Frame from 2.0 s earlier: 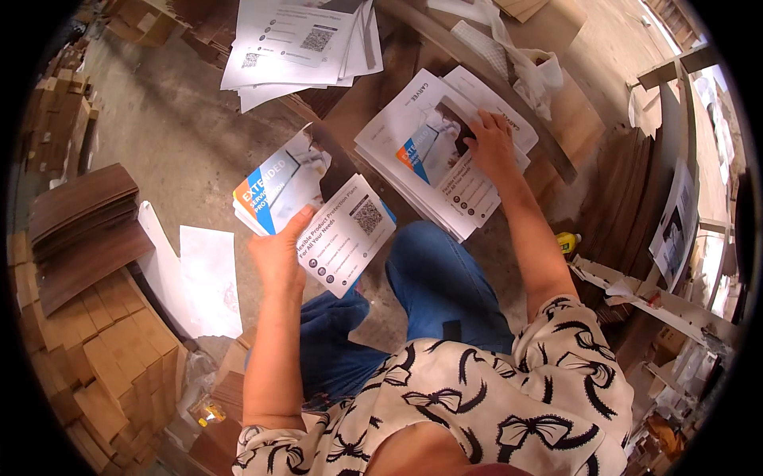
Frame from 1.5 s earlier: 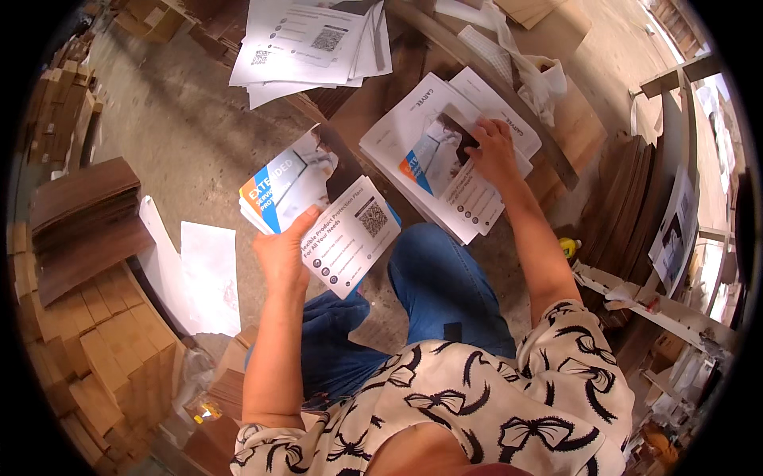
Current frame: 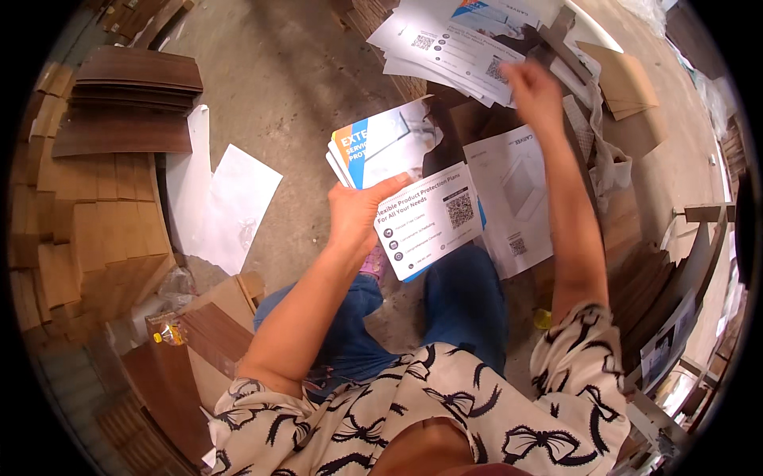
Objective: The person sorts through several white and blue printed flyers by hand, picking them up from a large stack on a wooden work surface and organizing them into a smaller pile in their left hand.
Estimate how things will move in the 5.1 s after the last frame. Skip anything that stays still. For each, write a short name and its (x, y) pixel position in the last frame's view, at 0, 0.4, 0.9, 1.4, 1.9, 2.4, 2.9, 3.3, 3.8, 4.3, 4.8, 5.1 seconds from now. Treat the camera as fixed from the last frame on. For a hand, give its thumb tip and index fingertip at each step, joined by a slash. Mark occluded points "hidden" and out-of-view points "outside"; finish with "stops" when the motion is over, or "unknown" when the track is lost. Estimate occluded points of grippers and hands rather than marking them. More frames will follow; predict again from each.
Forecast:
stack of blue and white flyers: (410, 187) (413, 199) (403, 199) (388, 186) (430, 200) (451, 226) (433, 213) (435, 216) (438, 216) (443, 214) stops
extended service photo flyer: hidden (430, 192) (439, 192) (521, 196) (513, 178) (530, 240) (524, 203) (523, 206) (528, 209) (594, 154) (481, 38) (466, 29)
extended service photo flyer: hidden hidden hidden hidden hidden (488, 143) (461, 135) (464, 135) (465, 134) (461, 132) (466, 124) (454, 112)
white instruction manual: (516, 196) (516, 196) (516, 196) (516, 196) (516, 196) (516, 196) (516, 196) (516, 196) (531, 186) (571, 132) (452, 25) (437, 23)
left hand: (407, 178)/(393, 161) (407, 185)/(399, 166) (404, 187)/(397, 173) (377, 174)/(366, 160) (403, 196)/(402, 176) (419, 220)/(426, 196) (412, 210)/(410, 191) (416, 214)/(412, 195) (419, 213)/(416, 194) (424, 216)/(422, 198) (423, 214)/(424, 195) (416, 212)/(420, 191)
right hand: (502, 80)/(511, 82) (474, 186)/(470, 187) (477, 197)/(471, 198) (544, 194)/(546, 204) (536, 189)/(537, 175) (522, 212)/(513, 197) (545, 189)/(551, 189) (543, 191)/(550, 183) (549, 194)/(555, 188) (628, 163)/(628, 156) (513, 31)/(528, 29) (520, 110)/(506, 110)

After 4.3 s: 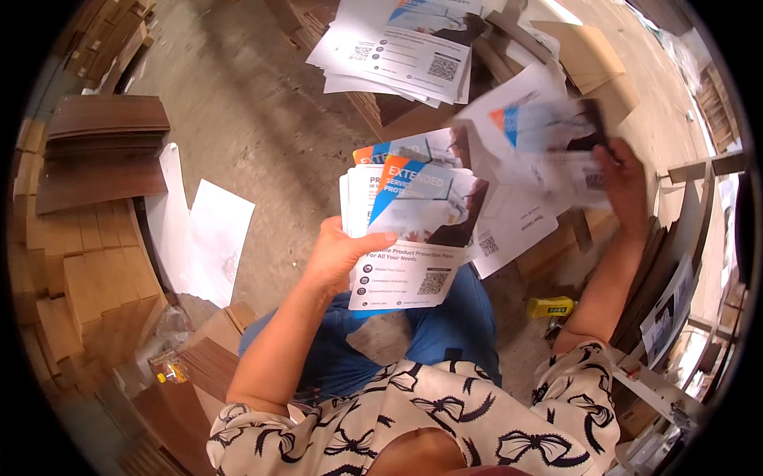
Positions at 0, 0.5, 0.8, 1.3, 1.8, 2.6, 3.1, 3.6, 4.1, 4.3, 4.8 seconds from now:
stack of blue and white flyers: (412, 233) (414, 228) (415, 230) (429, 254) (419, 246) (417, 241) (395, 204) (376, 212) (369, 204) (375, 207) (378, 208)
extended service photo flyer: (558, 149) (431, 43) (413, 38) (413, 38) (413, 38) (413, 38) hidden hidden hidden hidden hidden
extended service photo flyer: (417, 150) (420, 142) (407, 132) (448, 177) (480, 193) (569, 102) (430, 44) stops
extended service photo flyer: hidden hidden hidden hidden hidden hidden hidden (409, 220) (481, 205) stops
white instruction manual: (531, 133) (400, 34) (384, 36) (384, 36) (384, 36) (384, 36) hidden hidden hidden hidden hidden
white instruction manual: (513, 226) (513, 226) (513, 226) (513, 226) (513, 226) (536, 71) (408, 53) (414, 57) stops
left hand: (393, 239)/(389, 220) (391, 238)/(391, 216) (384, 238)/(386, 214) (404, 252)/(404, 232) (398, 243)/(396, 224) (399, 246)/(400, 225) (372, 206)/(364, 189) (367, 197)/(364, 192) (347, 187)/(341, 185) (352, 191)/(346, 187) (354, 193)/(348, 189)
right hand: (595, 147)/(595, 140) (463, 30)/(478, 26) (478, 112)/(465, 114) (478, 206)/(465, 206) (500, 183)/(507, 170) (602, 114)/(601, 103) (467, 52)/(487, 52) (447, 198)/(441, 204) (501, 180)/(504, 172) stops

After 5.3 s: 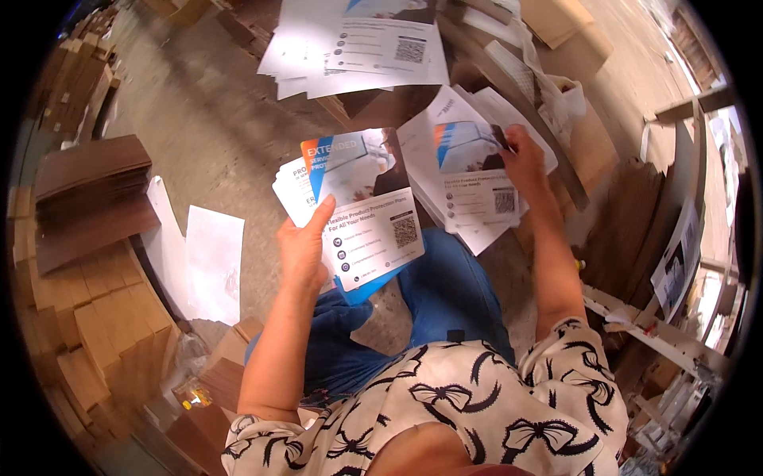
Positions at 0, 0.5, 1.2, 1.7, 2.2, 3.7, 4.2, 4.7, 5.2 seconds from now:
extended service photo flyer: (477, 175) (458, 23) (360, 8) (339, 21) (339, 21) hidden hidden hidden hidden
extended service photo flyer: hidden hidden hidden (368, 213) (476, 188) (371, 15) (351, 28) stops
multilingual protection flyer: hidden hidden hidden hidden hidden hidden (368, 205) (465, 172) (472, 174)
white instruction manual: (459, 161) (406, 25) (353, 37) (341, 40) (341, 40) hidden hidden hidden hidden
white instruction manual: hidden (461, 165) (461, 165) (461, 165) (461, 165) (353, 34) (326, 37) stops
right hand: (500, 153)/(503, 139) (508, 7)/(505, 1) (397, 3)/(414, 15) (410, 144)/(414, 139) (489, 151)/(495, 145) outside (407, 184)/(406, 188) (486, 157)/(495, 151) (497, 154)/(495, 144)

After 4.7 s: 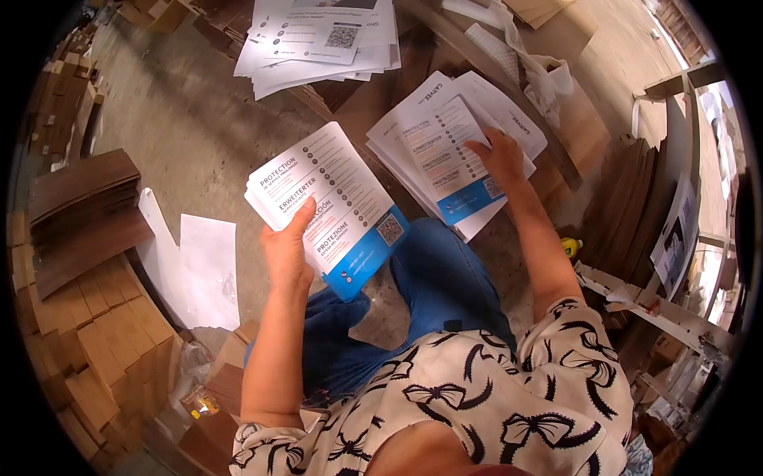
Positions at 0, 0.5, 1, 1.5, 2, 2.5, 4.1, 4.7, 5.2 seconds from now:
stack of blue and white flyers: (329, 207) (335, 209) (331, 212) (330, 211) (338, 211) (333, 214) (285, 197) (300, 192) (306, 180)
multilingual protection flyer: (453, 159) (459, 162) (501, 131) (329, 6) outside (303, 7) hidden (272, 8) (272, 8)
multilingual protection flyer: hidden hidden hidden hidden hidden hidden (504, 107) (429, 145) (424, 145)
white instruction manual: (438, 145) (442, 152) (432, 100) (308, 10) (320, 4) (288, 12) hidden (261, 14) (261, 14)
left hand: (314, 201)/(302, 191) (320, 203)/(308, 194) (318, 203)/(308, 193) (319, 202)/(310, 193) (323, 204)/(317, 195) (324, 204)/(317, 195) (263, 191)/(253, 183) (274, 188)/(266, 176) (272, 176)/(265, 158)
right hand: (473, 143)/(482, 136) (484, 139)/(481, 128) (557, 116)/(555, 96) outside outside (354, 4)/(381, 18) (533, 117)/(529, 118) (458, 161)/(478, 154) (449, 168)/(500, 170)

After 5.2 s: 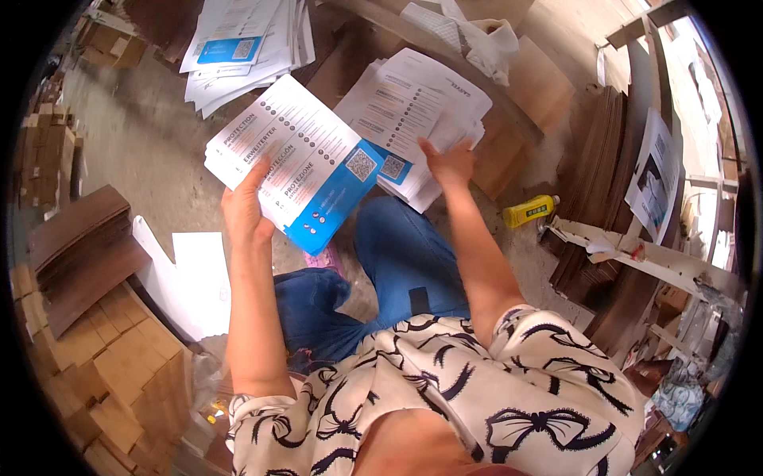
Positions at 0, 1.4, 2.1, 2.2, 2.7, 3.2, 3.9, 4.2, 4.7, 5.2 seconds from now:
stack of blue and white flyers: (296, 163) (291, 176) (297, 174) (297, 176) (303, 178) (302, 179) (299, 180) (299, 180) (299, 184) (263, 188)
multilingual protection flyer: (397, 127) (424, 111) (443, 143) (445, 142) (433, 150) (428, 151) (429, 153) (428, 153) (443, 144) (509, 52)
white instruction manual: (427, 119) (426, 101) (438, 131) (440, 130) (432, 135) (429, 136) (428, 137) (425, 140) (437, 135) (512, 30)
left hand: (266, 161)/(259, 149) (262, 180)/(255, 165) (268, 182)/(261, 170) (270, 181)/(262, 168) (274, 183)/(266, 172) (276, 183)/(264, 171) (274, 186)/(263, 174) (274, 188)/(263, 175) (275, 191)/(264, 178) (241, 197)/(230, 187)
right hand: (422, 144)/(469, 141) (457, 113)/(475, 94) (475, 132)/(478, 105) (474, 127)/(474, 97) (462, 138)/(472, 116) (454, 142)/(462, 117) (453, 140)/(468, 103) (454, 139)/(466, 103) (474, 136)/(479, 122) (527, 80)/(521, 74)

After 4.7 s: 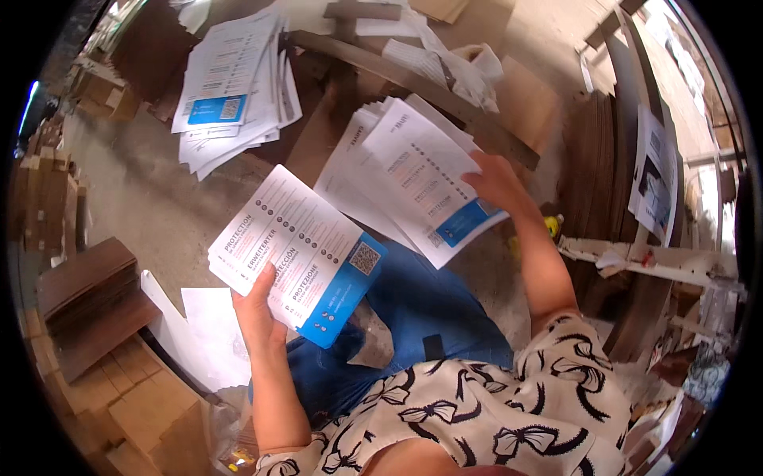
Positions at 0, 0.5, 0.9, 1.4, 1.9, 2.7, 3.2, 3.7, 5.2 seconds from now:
stack of blue and white flyers: (298, 255) (263, 263) (197, 292) (253, 277) (313, 275) (344, 259) (346, 263) (295, 247) (308, 249)
multilingual protection flyer: (439, 190) (492, 81) (421, 137) (416, 47) (237, 32) (248, 58) (247, 55) (233, 64) (233, 64)
white instruction manual: (432, 181) (494, 56) (411, 126) (410, 30) (229, 63) (248, 78) (240, 76) (226, 79) (226, 79)
left hand: (275, 266)/(262, 251) (242, 275)/(231, 263) (180, 320)/(173, 306) (243, 288)/(235, 270) (309, 284)/(307, 261) (338, 279)/(340, 265) (338, 275)/(340, 265) (287, 254)/(280, 244) (289, 256)/(274, 243)
right hand: (469, 176)/(472, 160) (516, 107)/(510, 101) (454, 141)/(451, 133) (453, 78)/(454, 64) (249, 1)/outside (264, 25)/(248, 16) (257, 30)/(247, 20) (347, 99)/(350, 98) (444, 163)/(443, 147)

